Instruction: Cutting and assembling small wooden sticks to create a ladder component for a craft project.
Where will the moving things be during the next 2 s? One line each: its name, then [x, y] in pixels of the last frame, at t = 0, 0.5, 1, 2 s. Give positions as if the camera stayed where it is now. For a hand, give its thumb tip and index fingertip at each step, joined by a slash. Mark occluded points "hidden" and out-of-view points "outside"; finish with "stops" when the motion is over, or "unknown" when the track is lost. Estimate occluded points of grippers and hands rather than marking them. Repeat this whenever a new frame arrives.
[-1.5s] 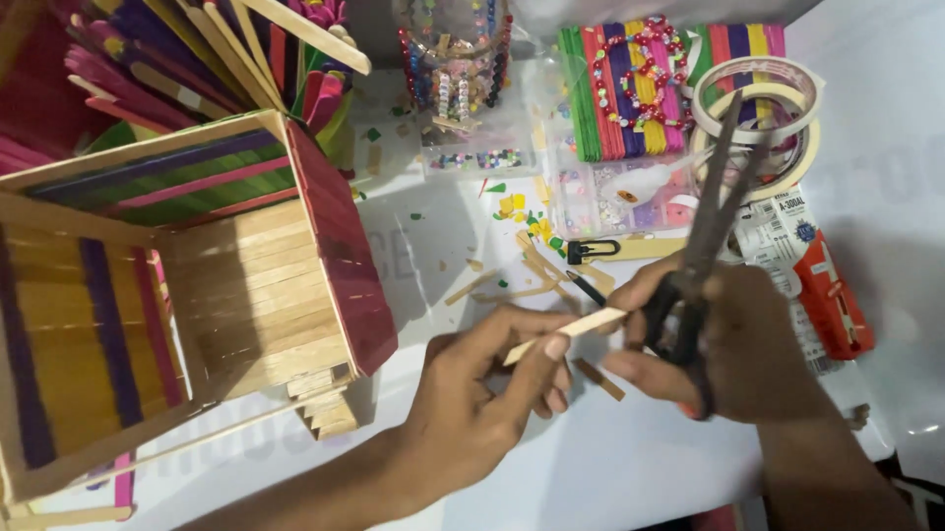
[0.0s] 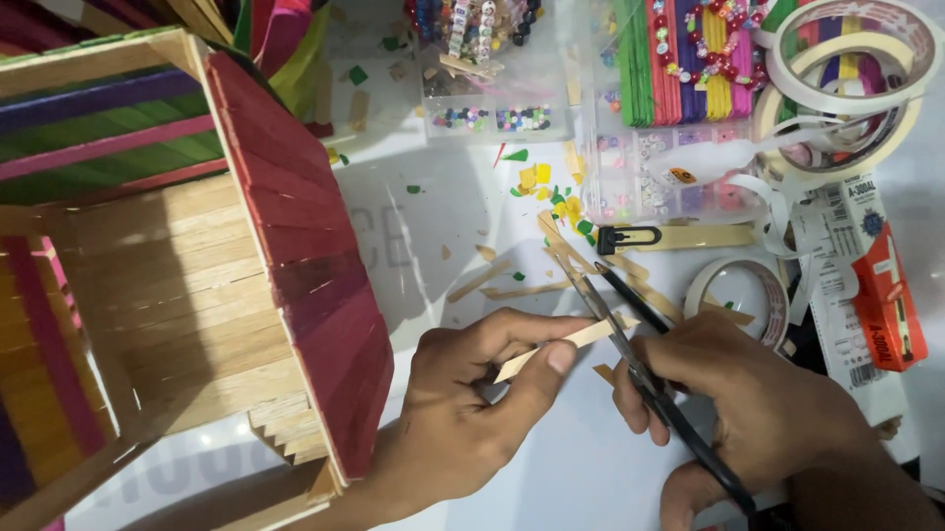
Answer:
right hand: outside/[644, 426] outside/[642, 420] outside/[644, 416] [641, 526]/[644, 412]

